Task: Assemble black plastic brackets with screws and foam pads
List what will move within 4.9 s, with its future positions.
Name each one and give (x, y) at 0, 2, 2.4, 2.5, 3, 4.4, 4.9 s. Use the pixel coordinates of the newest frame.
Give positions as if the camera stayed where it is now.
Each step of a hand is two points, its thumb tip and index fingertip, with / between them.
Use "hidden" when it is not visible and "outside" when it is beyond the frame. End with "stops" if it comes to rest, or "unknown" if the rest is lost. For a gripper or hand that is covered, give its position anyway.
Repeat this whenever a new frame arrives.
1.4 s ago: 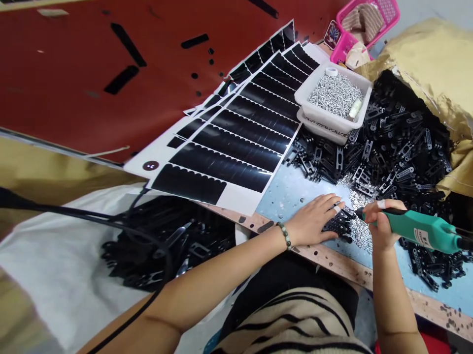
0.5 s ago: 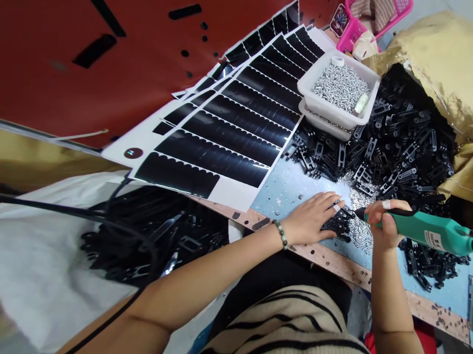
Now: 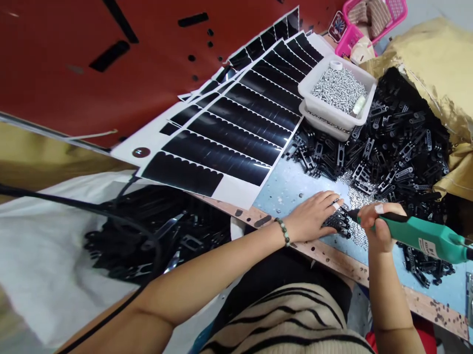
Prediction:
green electric screwdriver: (421, 235) (421, 260) (410, 256) (409, 243) (471, 300) (444, 274) (454, 280)
bunch of black plastic brackets: (339, 222) (339, 223) (340, 223) (340, 221) (342, 226) (345, 207) (354, 212)
left hand: (336, 233)/(345, 205) (337, 232)/(346, 205) (337, 233)/(346, 204) (338, 232)/(347, 204) (338, 232)/(349, 213) (344, 231)/(354, 238) unknown
right hand: (378, 221)/(378, 216) (379, 241)/(377, 233) (366, 237)/(367, 229) (366, 235)/(368, 227) (437, 271)/(440, 266) (427, 255)/(423, 248) unknown

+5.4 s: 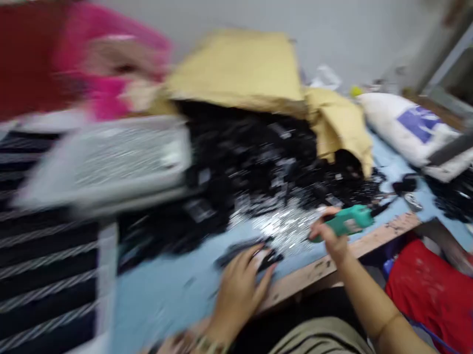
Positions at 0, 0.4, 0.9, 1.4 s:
green electric screwdriver: (346, 223) (317, 250) (306, 255) (298, 255)
bunch of black plastic brackets: (251, 255) (252, 273) stops
left hand: (278, 271)/(277, 252) (261, 286)/(245, 248) (261, 285)/(247, 250) (261, 283)/(248, 251)
right hand: (315, 234)/(319, 224) (279, 266)/(279, 252) (274, 270)/(273, 262) (270, 264)/(270, 257)

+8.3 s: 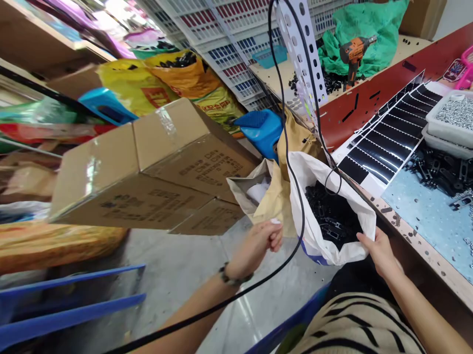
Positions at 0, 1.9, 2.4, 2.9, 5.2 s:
white sack of black brackets: (330, 211) (321, 222) (323, 221) (320, 222) hidden
right hand: (359, 232)/(359, 231) (349, 240)/(338, 210) (340, 272)/(334, 231) (362, 274)/(349, 264) outside

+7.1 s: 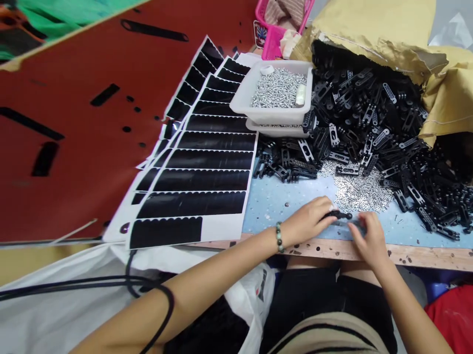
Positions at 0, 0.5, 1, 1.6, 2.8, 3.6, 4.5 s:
black plastic bracket: (334, 214) (333, 214) (341, 226) (336, 229) (327, 224) stops
small black plastic joint piece: hidden hidden hidden hidden hidden (417, 159) (354, 175)
left hand: (335, 217)/(337, 215) (330, 218)/(337, 214) (335, 224)/(342, 222) (333, 226)/(337, 226) (336, 189)/(341, 176) (348, 174)/(347, 173) (349, 186)/(344, 180)
right hand: (348, 226)/(350, 221) (351, 229)/(346, 223) (351, 235)/(349, 227) (348, 229)/(343, 226) (345, 174)/(343, 168) (413, 160)/(411, 155) (349, 178)/(349, 175)

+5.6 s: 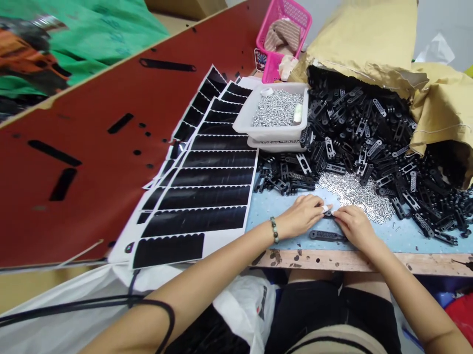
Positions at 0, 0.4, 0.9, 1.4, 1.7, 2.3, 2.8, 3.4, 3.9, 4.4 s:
black plastic bracket: hidden (366, 174) (346, 187) (349, 178) (343, 188) (335, 199) (325, 191) (322, 190) (323, 193) (328, 207)
small black plastic joint piece: hidden hidden hidden (393, 173) (360, 185) (350, 196) hidden hidden hidden hidden
left hand: (323, 216)/(333, 213) (342, 197)/(346, 191) (358, 190)/(350, 195) (355, 184)/(354, 186) (352, 192)/(351, 191) (345, 204)/(333, 209) (328, 193)/(328, 193) (325, 193)/(327, 191) (325, 196)/(330, 193) (327, 207)/(333, 205)
right hand: (338, 215)/(334, 211) (358, 180)/(363, 171) (414, 169)/(413, 166) (392, 175)/(392, 161) (356, 184)/(359, 182) (344, 197)/(351, 201) (337, 209)/(340, 210) (336, 203)/(334, 204) (341, 206)/(336, 204) (338, 210)/(333, 208)

